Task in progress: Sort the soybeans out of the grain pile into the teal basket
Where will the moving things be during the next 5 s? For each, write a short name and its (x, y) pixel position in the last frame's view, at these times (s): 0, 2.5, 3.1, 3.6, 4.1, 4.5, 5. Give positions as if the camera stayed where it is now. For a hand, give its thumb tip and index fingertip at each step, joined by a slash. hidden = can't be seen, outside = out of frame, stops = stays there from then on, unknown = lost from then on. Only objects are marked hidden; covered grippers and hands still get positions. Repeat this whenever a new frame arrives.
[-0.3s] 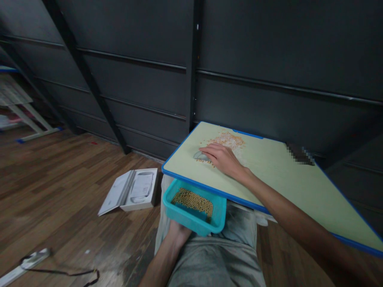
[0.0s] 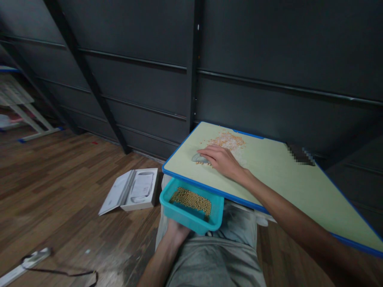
teal plastic basket: (191, 205) hidden (208, 213) (203, 210) stops
clear plastic protractor: (202, 158) (191, 168) (212, 177) (210, 180) (195, 173) (198, 154) (215, 147)
right hand: (205, 156)/(197, 154) (197, 168)/(189, 165) (215, 175)/(207, 171) (215, 179)/(206, 174) (199, 176)/(189, 168) (200, 157)/(193, 151) (218, 149)/(211, 145)

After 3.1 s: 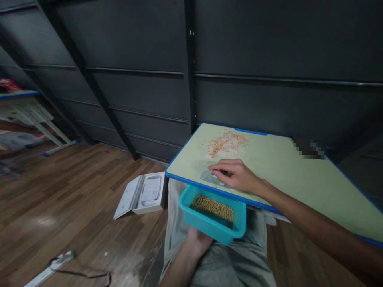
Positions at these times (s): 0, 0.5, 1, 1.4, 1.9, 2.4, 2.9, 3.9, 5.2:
teal plastic basket: (212, 213) (207, 210) (208, 211) (209, 212) (208, 212) (208, 212) (198, 208) (201, 209) (201, 209)
clear plastic protractor: (212, 177) (210, 180) (196, 173) (199, 155) (215, 147) (219, 143) (216, 146) (208, 152) (201, 161)
right hand: (215, 175)/(207, 171) (215, 178)/(206, 174) (199, 177)/(189, 169) (200, 158)/(193, 153) (218, 149)/(211, 145) (224, 143)/(218, 137) (218, 145)/(212, 140) (210, 151)/(204, 147) (205, 161)/(196, 156)

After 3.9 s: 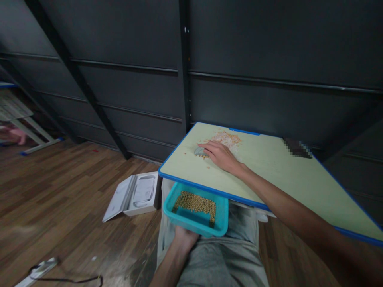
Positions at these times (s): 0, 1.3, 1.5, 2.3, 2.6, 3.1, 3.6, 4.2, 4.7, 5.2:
teal plastic basket: (196, 209) (196, 209) (196, 209) (196, 209) (196, 209) (196, 209) (193, 207) (185, 204) (191, 206) (207, 212)
clear plastic protractor: (203, 151) (195, 161) (195, 163) (196, 164) (199, 160) (196, 165) (195, 166) (190, 173) (198, 169) (213, 172)
left hand: (187, 205)/(192, 196) (187, 205)/(193, 197) (187, 204)/(193, 198) (187, 204)/(193, 198) (187, 204)/(193, 197) (187, 204)/(192, 198) (185, 203)/(190, 195) (180, 199)/(187, 190) (184, 202)/(190, 193) (199, 208)/(206, 202)
right hand: (206, 151)/(199, 147) (200, 160)/(191, 156) (199, 162)/(190, 157) (200, 163)/(191, 158) (202, 160)/(194, 154) (200, 164)/(191, 158) (198, 165)/(190, 159) (194, 169)/(185, 164) (201, 164)/(192, 161) (213, 170)/(209, 168)

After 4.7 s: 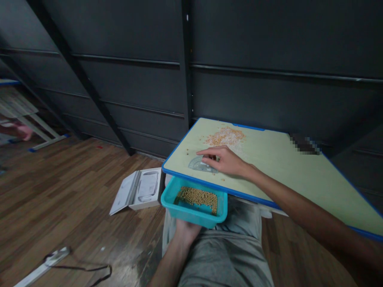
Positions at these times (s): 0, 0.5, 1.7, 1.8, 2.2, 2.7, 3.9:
teal plastic basket: (194, 202) (211, 207) (180, 195) (178, 193) (179, 192) (181, 195) (202, 206)
clear plastic protractor: (202, 165) (217, 168) (196, 146) (193, 146) (185, 168) (202, 154) (218, 151)
left hand: (188, 197)/(194, 189) (203, 203)/(210, 197) (174, 195)/(177, 189) (172, 194)/(175, 188) (173, 193)/(177, 184) (176, 194)/(180, 185) (199, 202)/(204, 192)
right hand: (205, 160)/(196, 156) (218, 166)/(213, 164) (198, 142)/(196, 142) (195, 141)/(192, 141) (185, 162)/(181, 162) (202, 149)/(198, 148) (221, 146)/(215, 145)

